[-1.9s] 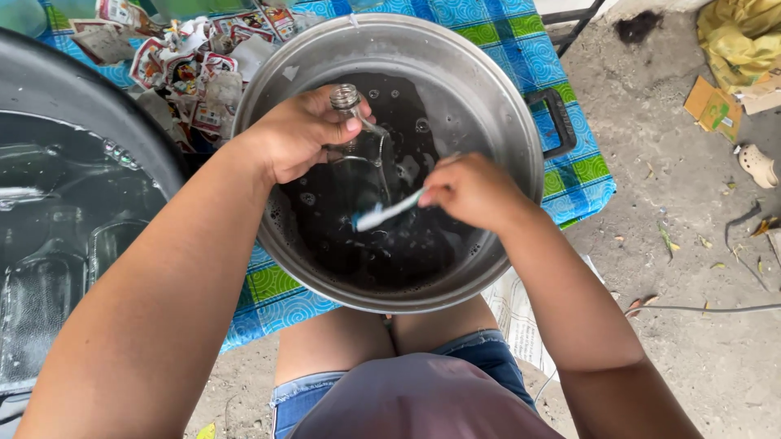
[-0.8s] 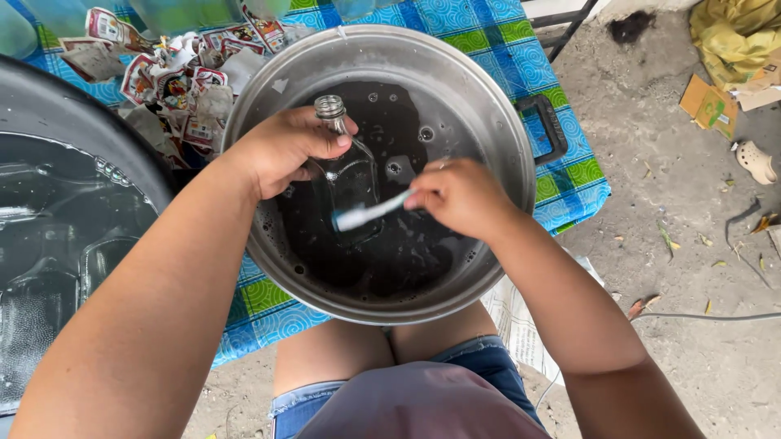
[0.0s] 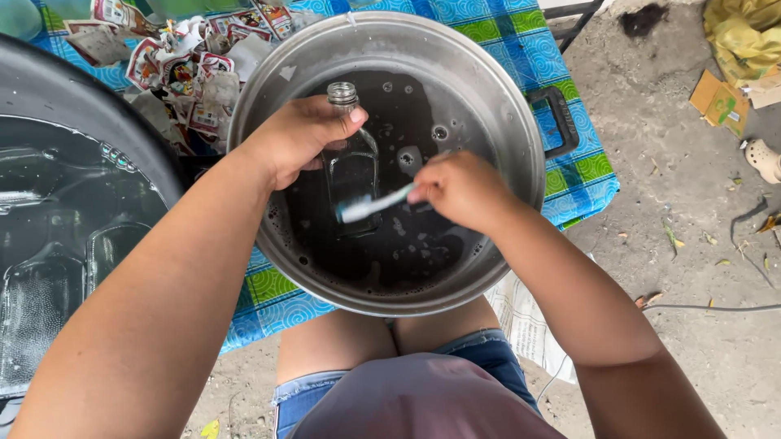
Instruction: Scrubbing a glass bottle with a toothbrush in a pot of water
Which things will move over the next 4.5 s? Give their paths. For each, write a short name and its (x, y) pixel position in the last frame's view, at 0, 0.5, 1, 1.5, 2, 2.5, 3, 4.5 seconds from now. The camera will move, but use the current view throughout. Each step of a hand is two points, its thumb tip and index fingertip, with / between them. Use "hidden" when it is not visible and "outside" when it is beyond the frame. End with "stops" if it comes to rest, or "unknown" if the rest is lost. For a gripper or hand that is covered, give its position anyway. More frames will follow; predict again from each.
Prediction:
white and green toothbrush: (382, 202) (413, 224) (398, 163) (381, 195) (390, 220) (398, 177) (390, 174) (395, 219)
left hand: (365, 118)/(354, 119) (366, 119)/(354, 109) (375, 125)/(362, 118) (375, 128)/(362, 118) (377, 134)/(363, 119) (361, 133)/(364, 124) (353, 122)/(352, 112) (374, 121)/(363, 127)
right hand: (410, 192)/(418, 189) (438, 215)/(440, 216) (425, 172)/(430, 171) (413, 196)/(418, 197) (422, 208)/(430, 209) (433, 173)/(431, 166) (434, 174)/(428, 174) (426, 203)/(431, 201)

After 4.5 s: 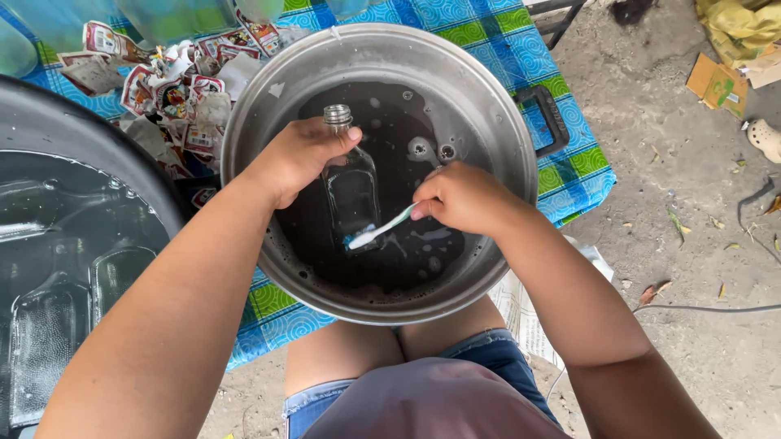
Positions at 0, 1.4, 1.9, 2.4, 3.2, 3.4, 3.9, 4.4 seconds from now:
white and green toothbrush: (386, 227) (387, 180) (395, 236) (385, 184) (393, 231) (383, 178) (382, 219) (381, 214)
left hand: (358, 132)/(348, 137) (357, 142)/(343, 140) (355, 136)/(343, 132) (346, 123)/(345, 122) (350, 134)/(336, 134) (356, 132)/(344, 133) (358, 139)/(348, 139) (366, 151)/(350, 139)
right hand: (415, 208)/(420, 207) (419, 193)/(419, 191) (426, 218)/(423, 216) (417, 182)/(420, 179) (423, 215)/(422, 212) (417, 180)/(416, 178) (411, 199)/(414, 200) (413, 202)/(412, 200)

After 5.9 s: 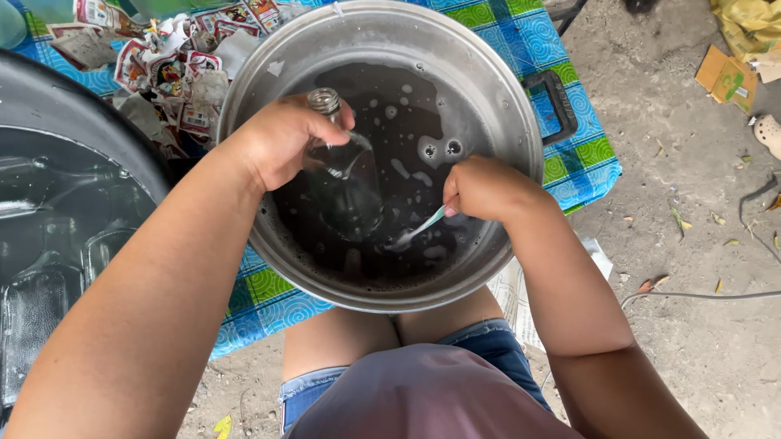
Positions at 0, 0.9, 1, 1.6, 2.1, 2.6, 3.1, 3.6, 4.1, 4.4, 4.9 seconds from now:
clear glass bottle: (343, 176) (345, 179) (345, 183) (338, 175) (339, 172) (334, 169) (343, 166) (335, 157) (336, 163) (388, 167) (388, 167)
white and green toothbrush: (422, 227) (379, 208) (381, 175) (380, 172) (384, 219) (423, 228) (389, 154) (383, 209) (410, 228) (388, 218) (409, 152)
left hand: (353, 134)/(351, 118) (362, 110)/(353, 115) (361, 114)/(351, 115) (359, 126)/(351, 120) (353, 126)/(352, 125) (338, 109)/(316, 102) (346, 93)/(342, 81) (341, 97)/(335, 82) (335, 104)/(325, 113) (329, 102)/(336, 105) (373, 124)/(367, 160)
right hand: (448, 208)/(443, 207) (413, 196)/(415, 194) (415, 179)/(414, 178) (411, 175)/(414, 173) (427, 195)/(417, 198) (452, 212)/(441, 207) (430, 160)/(424, 152) (431, 185)/(415, 186) (443, 215)/(437, 208) (429, 199)/(418, 193) (439, 160)/(441, 164)

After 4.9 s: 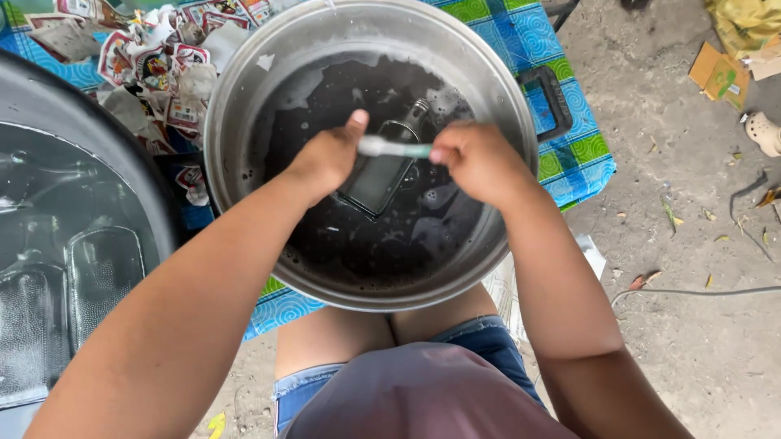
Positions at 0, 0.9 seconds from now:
clear glass bottle: (383, 167) (337, 141)
white and green toothbrush: (400, 149) (394, 123)
left hand: (363, 121)/(359, 158) (336, 132)/(329, 142)
right hand: (430, 157)/(432, 162) (425, 151)/(418, 141)

